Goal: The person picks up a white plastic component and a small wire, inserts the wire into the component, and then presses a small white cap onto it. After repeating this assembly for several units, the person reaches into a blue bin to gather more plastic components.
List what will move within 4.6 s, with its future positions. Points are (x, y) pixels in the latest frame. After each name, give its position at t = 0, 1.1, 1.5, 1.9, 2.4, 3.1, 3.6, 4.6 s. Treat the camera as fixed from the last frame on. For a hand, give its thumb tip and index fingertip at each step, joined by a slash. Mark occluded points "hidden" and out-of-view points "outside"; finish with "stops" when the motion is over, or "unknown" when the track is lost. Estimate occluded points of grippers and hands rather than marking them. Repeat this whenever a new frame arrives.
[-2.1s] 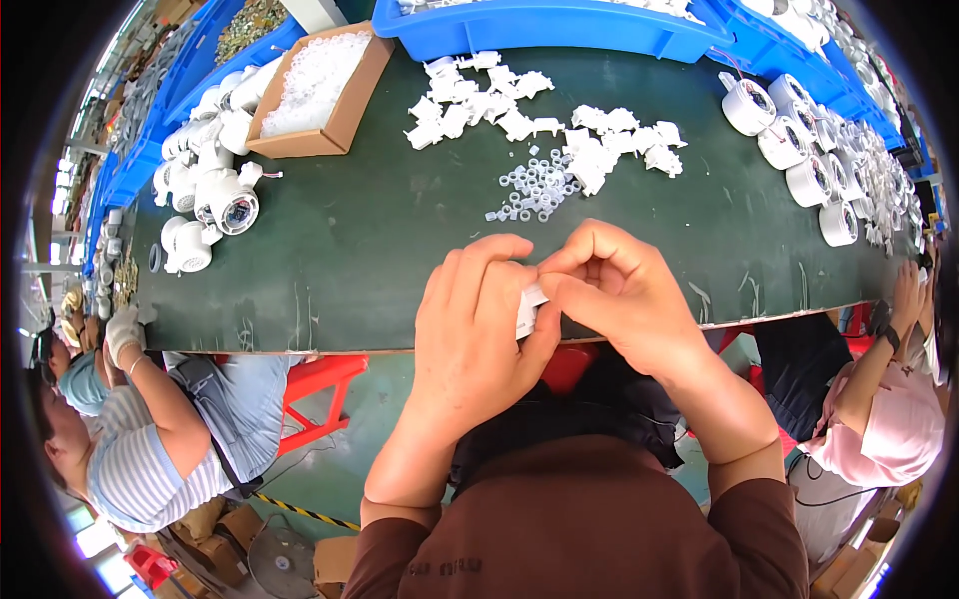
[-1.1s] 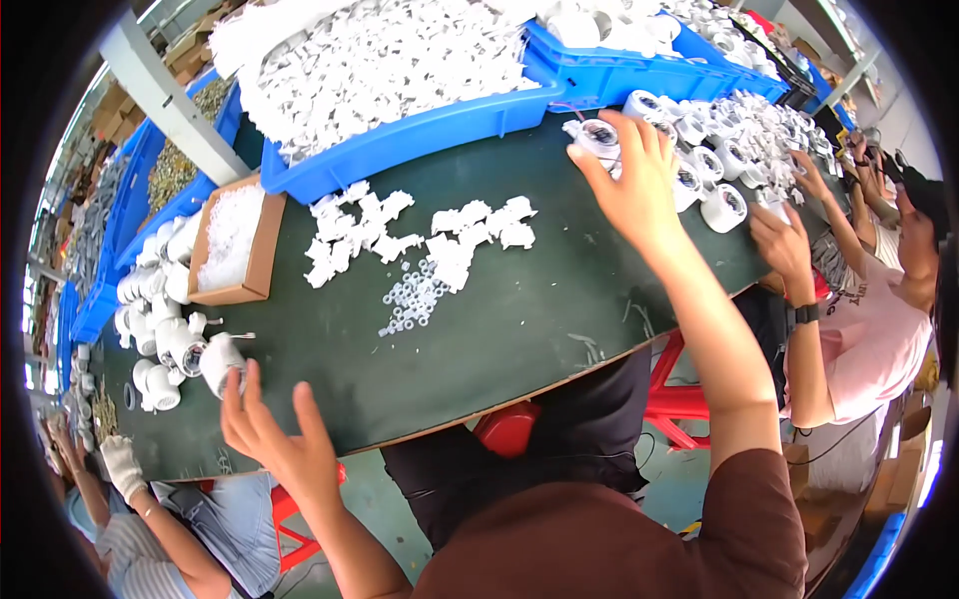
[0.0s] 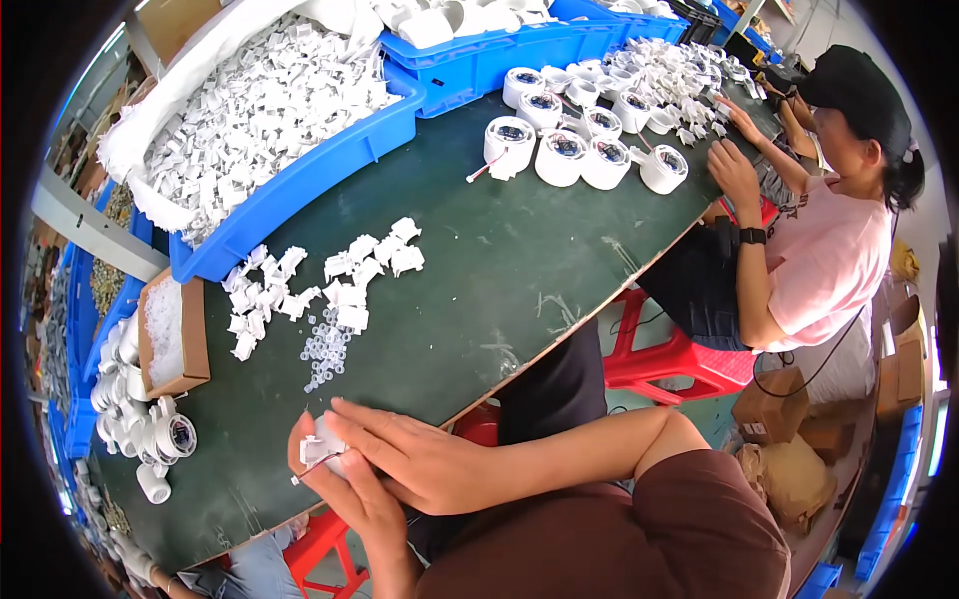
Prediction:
white camera housing with wire: (325, 446) (329, 481) (333, 481) (335, 481) (334, 478) (321, 469) (329, 470) (320, 462)
small white plastic cap: hidden hidden hidden hidden hidden hidden (388, 260) (354, 437)
left hand: (344, 458)/(305, 420) (359, 448)/(356, 435) (362, 446)/(359, 436) (370, 445)/(360, 437) (365, 444)/(356, 437) (347, 440)/(340, 434) (353, 442)/(347, 433) (344, 450)/(324, 416)
right hand: (376, 479)/(335, 416) (375, 441)/(364, 433) (373, 318)/(354, 296) (384, 269)/(371, 251) (372, 304)/(366, 293) (377, 334)/(360, 329) (386, 274)/(372, 245) (372, 454)/(337, 421)

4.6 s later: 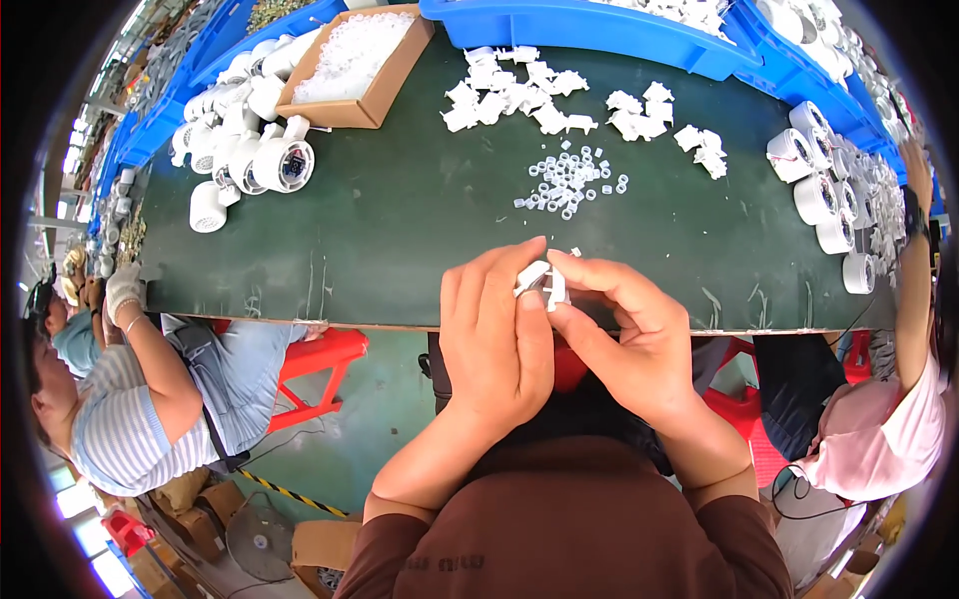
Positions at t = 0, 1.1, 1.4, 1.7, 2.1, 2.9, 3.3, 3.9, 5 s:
white camera housing with wire: (536, 289) (546, 304) (561, 296) (562, 300) (563, 300) (557, 308) (501, 297) (295, 207) (295, 207)
white camera housing with wire: (790, 154) (790, 154) (790, 154) (790, 154) (790, 154) (790, 154) (790, 154) (760, 175) (545, 299)
small white plastic cap: (556, 286) (563, 289) (576, 281) (576, 286) (573, 290) (569, 292) (519, 279) hidden hidden
left hand: (529, 292)/(535, 244) (552, 303)/(550, 273) (571, 297)/(565, 269) (566, 302)/(568, 273) (566, 298)/(570, 270) (562, 297)/(561, 273) (500, 284)/(496, 263) (461, 287)/(445, 239) (552, 294)/(555, 274)
right hand: (557, 315)/(554, 258) (610, 244)/(601, 238) (627, 196)/(620, 182) (635, 208)/(632, 201) (595, 292)/(585, 275) (588, 274)/(575, 271) (585, 274)/(568, 263) (762, 184)/(777, 148) (591, 301)/(580, 281)

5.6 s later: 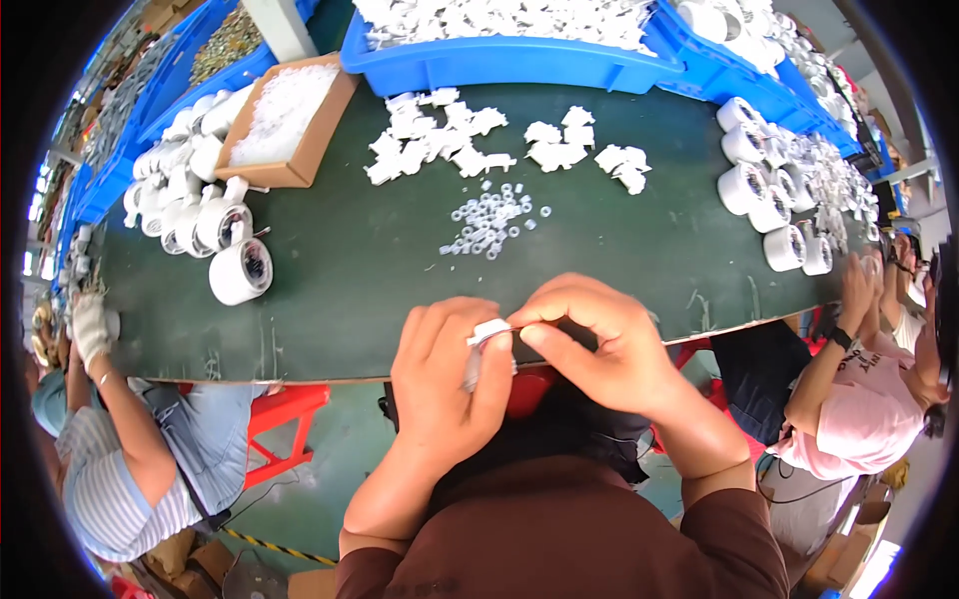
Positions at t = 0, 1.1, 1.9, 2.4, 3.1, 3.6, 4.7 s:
white camera housing with wire: (485, 352) (477, 397) (464, 333) (470, 337) (455, 353) (448, 352) (495, 343)
small white plastic cap: hidden (518, 340) (485, 331) (477, 328) (472, 333) (458, 320) (499, 329)
left hand: (496, 337)/(494, 323) (487, 362)/(506, 367) (463, 340)/(466, 298) (484, 348)/(470, 305) (474, 341)/(465, 313) (466, 337)/(462, 312) (503, 334)/(498, 309)
right hand: (544, 319)/(533, 310) (542, 353)/(505, 317) (488, 357)/(478, 303) (489, 355)/(478, 307) (500, 331)/(492, 329) (577, 211)/(568, 198) (515, 318)/(510, 308)

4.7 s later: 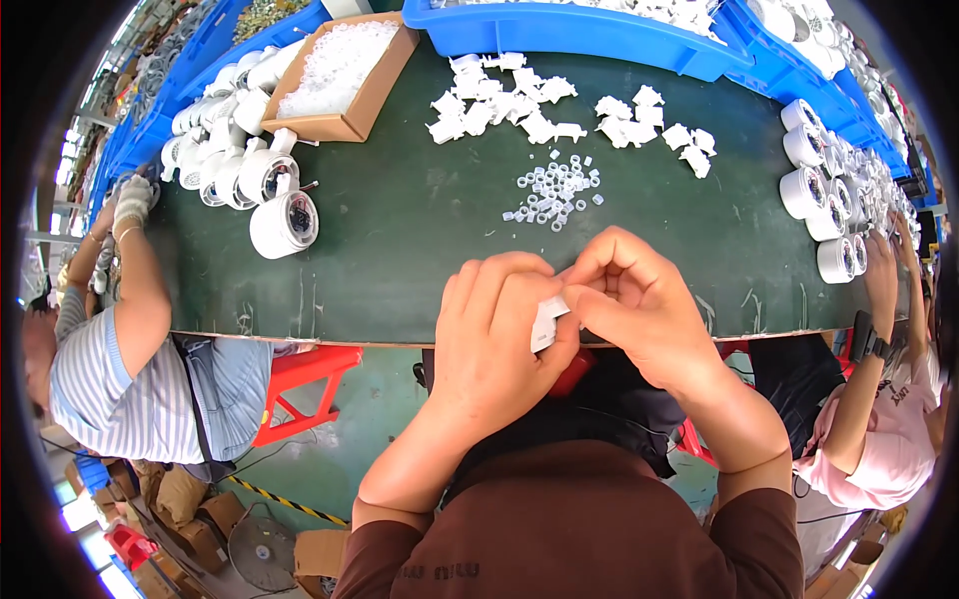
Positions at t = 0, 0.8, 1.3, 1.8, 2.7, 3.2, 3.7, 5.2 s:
white camera housing with wire: (548, 322) (349, 246) (311, 198) (267, 164) (247, 168) stops
white camera housing with wire: (803, 192) (803, 192) (762, 218) (741, 245) (556, 305) (548, 296) (562, 327) (553, 392)
small white plastic cap: (553, 307) (358, 220) hidden hidden hidden hidden hidden hidden
left hand: (555, 312)/(555, 286) (362, 254)/(319, 215) (329, 234)/(308, 195) (280, 197)/(247, 167) (577, 313)/(561, 253) (562, 293)/(552, 264) (575, 316)/(567, 299) (562, 343)/(573, 337)
right hand: (572, 297)/(567, 286) (688, 226)/(705, 194) (751, 230)/(783, 201) (728, 263)/(752, 218) (594, 310)/(591, 249) (583, 277)/(582, 268) (608, 303)/(600, 300) (602, 319)/(588, 286)

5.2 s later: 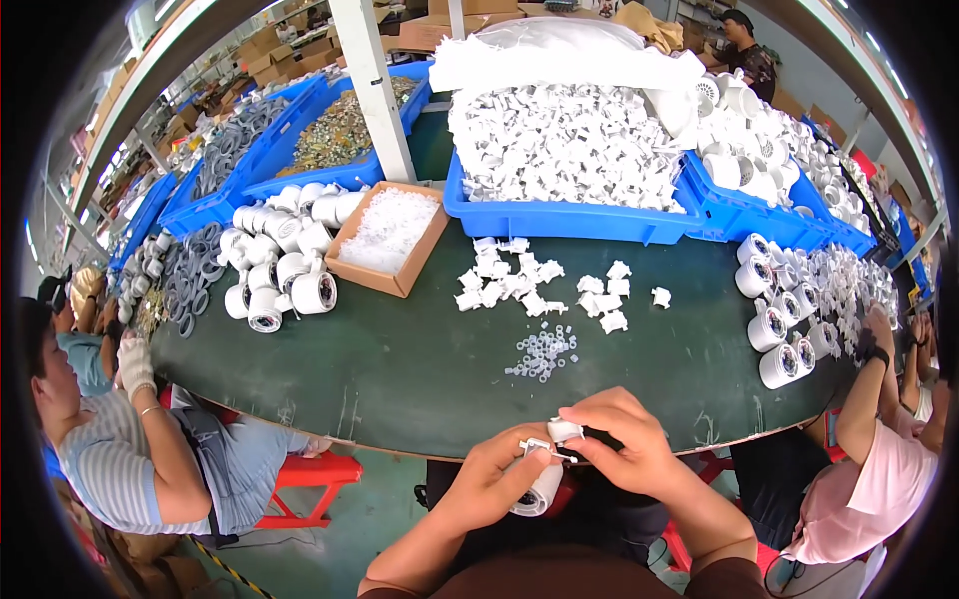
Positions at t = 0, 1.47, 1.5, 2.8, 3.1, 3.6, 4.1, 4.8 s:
white camera housing with wire: (535, 482) (531, 429) (531, 429) (526, 440) (525, 440) (523, 441) (520, 454) (305, 335)
small white plastic cap: (565, 430) (533, 427) (533, 427) (543, 428) (540, 429) (532, 433) (533, 440) hidden
left hand: (544, 458)/(553, 454) (532, 441)/(530, 409) (533, 441)/(530, 409) (544, 438)/(537, 419) (542, 439)/(540, 418) (541, 438)/(532, 418) (537, 448)/(529, 436) (407, 390)/(377, 353)
right hand: (575, 441)/(562, 417) (535, 453)/(537, 415) (534, 453)/(538, 415) (587, 370)/(588, 361) (559, 435)/(550, 423) (544, 426)/(540, 417) (551, 433)/(539, 424) (746, 264)/(775, 241)

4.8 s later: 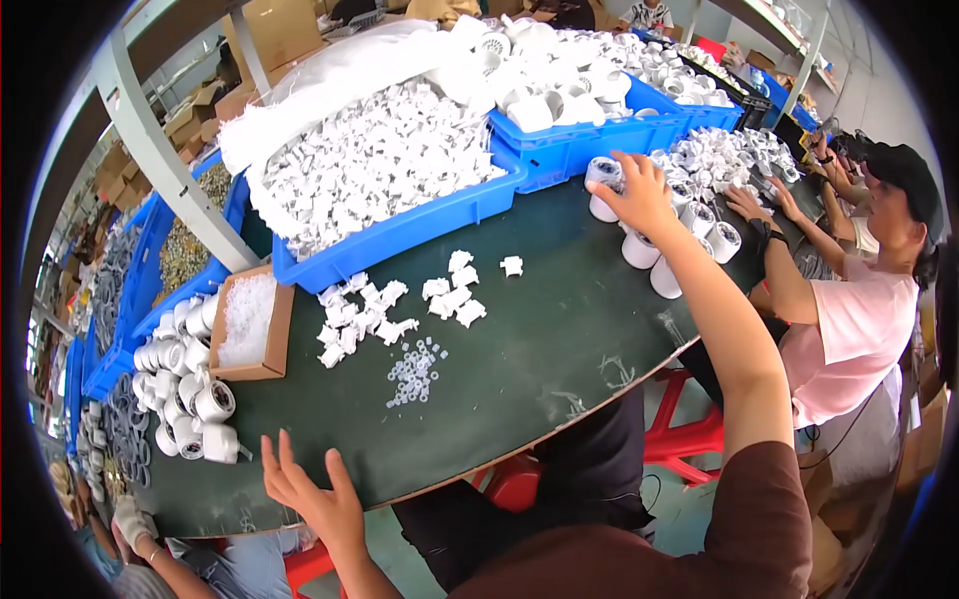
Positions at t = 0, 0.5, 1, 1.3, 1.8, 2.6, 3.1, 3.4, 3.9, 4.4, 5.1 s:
white camera housing with wire: (604, 177) (548, 208) (492, 231) (492, 231) (492, 231) (492, 231) (492, 231) (490, 229) (401, 261) (374, 272) (364, 260)
white camera housing with wire: (605, 205) (561, 247) (513, 267) (513, 267) (513, 267) (513, 267) (513, 267) (513, 267) (513, 267) hidden hidden
white camera housing with wire: (640, 249) (613, 279) (583, 285) (583, 285) (583, 285) (583, 285) (564, 243) hidden hidden hidden hidden
white camera housing with wire: (667, 279) (667, 279) (667, 279) (636, 282) (639, 285) (577, 297) (577, 297) (577, 297) (577, 297) hidden hidden
left hand: (320, 459)/(278, 438) (320, 458)/(289, 439) (319, 461)/(295, 443) (321, 460)/(297, 442) (321, 457)/(300, 440) (315, 461)/(299, 447) (320, 459)/(306, 444) (323, 460)/(309, 445) (329, 456)/(316, 443) (452, 453)/(353, 408) (582, 390)/(545, 360)
right hand: (590, 190)/(613, 154) (533, 230)/(542, 197) (548, 209)/(546, 184) (601, 283)/(602, 225) (639, 264)/(635, 262) (606, 224)/(615, 196) (554, 242)/(553, 213) (471, 246)/(501, 210) (489, 241)/(489, 224) (367, 292)/(367, 235) (347, 273)/(367, 217)

